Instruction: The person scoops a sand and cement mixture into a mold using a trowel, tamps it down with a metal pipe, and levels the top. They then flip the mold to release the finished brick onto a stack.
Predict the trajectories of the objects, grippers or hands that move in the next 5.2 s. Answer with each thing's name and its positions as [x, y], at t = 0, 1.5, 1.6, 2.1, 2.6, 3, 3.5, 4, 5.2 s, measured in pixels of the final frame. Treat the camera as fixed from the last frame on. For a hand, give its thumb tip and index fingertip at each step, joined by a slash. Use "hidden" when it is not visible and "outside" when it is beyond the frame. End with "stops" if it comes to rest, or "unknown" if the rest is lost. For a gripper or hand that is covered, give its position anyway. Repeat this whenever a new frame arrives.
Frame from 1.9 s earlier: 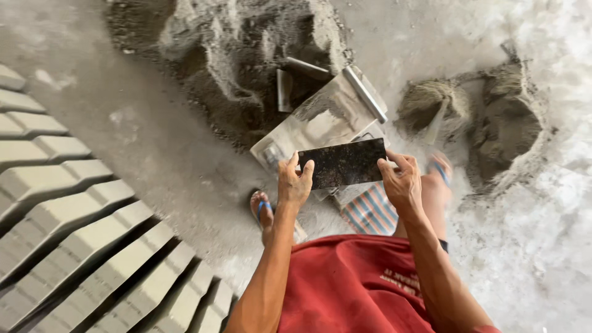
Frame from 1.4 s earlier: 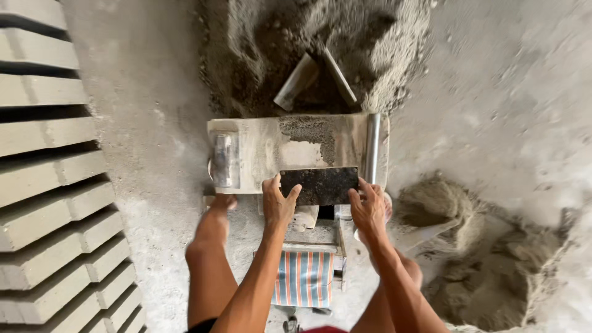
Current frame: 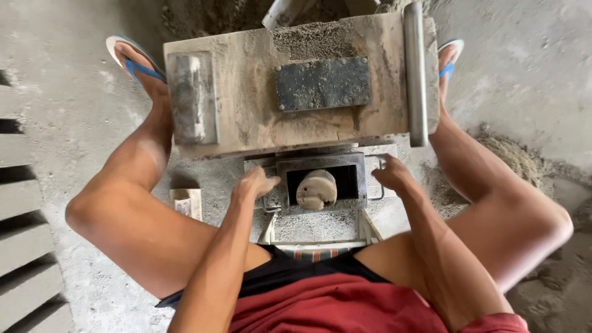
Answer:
metal brick mold with handles: [321, 182] [334, 90] stops
flat metal scraper blade: [282, 11] [282, 11] [282, 11] outside outside [244, 12] outside outside [338, 23]
flat metal scraper blade: outside outside outside outside outside outside outside outside [335, 67]
left hand: [282, 188]/[267, 186] outside outside outside outside [242, 16]/[240, 28] [266, 1]/[264, 4] outside [299, 21]/[308, 26]
right hand: [375, 184]/[375, 163] outside outside outside outside outside/[352, 3] outside/[330, 4] outside [385, 55]/[379, 58]

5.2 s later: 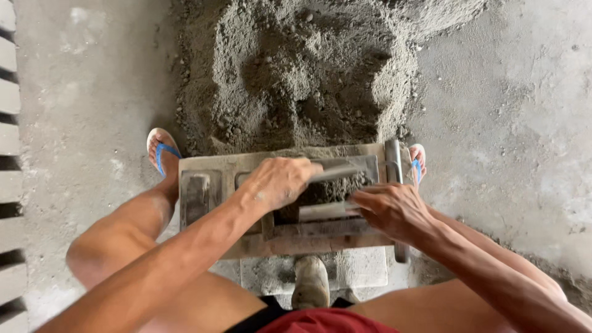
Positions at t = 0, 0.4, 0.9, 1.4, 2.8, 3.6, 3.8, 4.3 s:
flat metal scraper blade: [331, 173] [269, 95] [256, 119] [285, 175] [264, 82] [260, 116] [279, 148] [300, 164]
flat metal scraper blade: [328, 212] [331, 125] [299, 135] [361, 177] [286, 136] [299, 153] [309, 191] [369, 178]
left hand: [300, 182]/[307, 181] [268, 115]/[262, 109] [258, 151]/[249, 141] [287, 223]/[278, 205] [255, 99]/[259, 97] [252, 146]/[250, 134] [270, 189]/[267, 172] [291, 205]/[290, 188]
right hand: [369, 207]/[365, 208] [343, 126]/[351, 131] [322, 143]/[314, 137] [386, 205]/[368, 181] [303, 137]/[306, 139] [340, 156]/[322, 157] [344, 189]/[325, 189] [393, 224]/[379, 200]

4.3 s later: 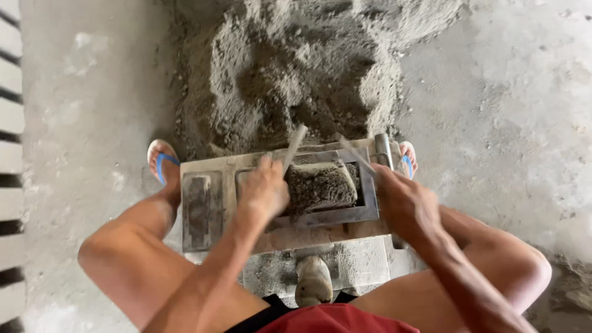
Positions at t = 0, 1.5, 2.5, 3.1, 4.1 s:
flat metal scraper blade: [293, 150] [307, 159] [277, 97] [286, 127] [286, 127]
flat metal scraper blade: [357, 157] [345, 249] [338, 84] [335, 115] [335, 115]
left hand: [286, 190]/[285, 177] [286, 183]/[298, 165] [277, 100]/[273, 99] [247, 148]/[250, 163] [109, 234]/[108, 223]
right hand: [384, 200]/[369, 179] [383, 225]/[352, 220] [349, 102]/[353, 94] [401, 149]/[397, 156] [85, 216]/[92, 216]

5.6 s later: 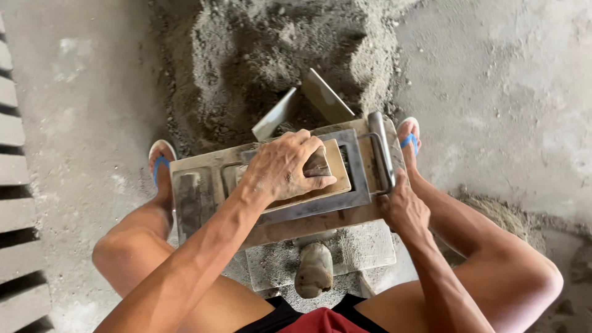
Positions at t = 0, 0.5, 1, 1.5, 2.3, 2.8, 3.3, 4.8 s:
metal pipe: [383, 162] [404, 193] [389, 140] [379, 148] [331, 207] [342, 196] [330, 184] [382, 180]
wooden press block with handle: [305, 172] [314, 166] [311, 176] [294, 183] [294, 183] [291, 189] [297, 184] [72, 263]
left hand: [329, 188]/[314, 160] [346, 183]/[331, 161] [341, 196]/[327, 161] [277, 223]/[268, 169] [279, 223]/[268, 168] [280, 221]/[268, 167] [280, 221]/[270, 167] [111, 276]/[68, 253]
right hand: [382, 203]/[399, 180] [408, 198]/[409, 202] [392, 150]/[381, 159] [339, 186]/[335, 195] [309, 202]/[308, 219] [329, 197]/[321, 218] [321, 193]/[322, 215] [104, 271]/[64, 249]

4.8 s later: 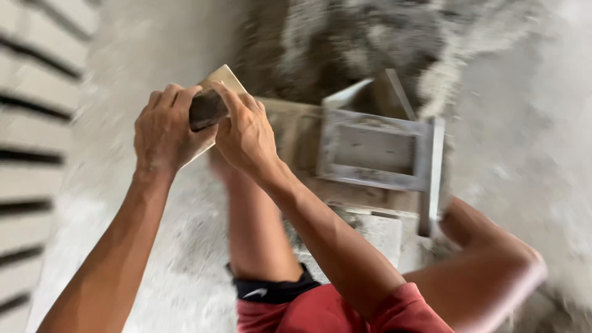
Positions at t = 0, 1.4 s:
wooden press block with handle: [205, 111] [277, 182]
left hand: [220, 141]/[202, 103] [361, 155]/[363, 129]
right hand: [228, 130]/[214, 93] [376, 157]/[385, 134]

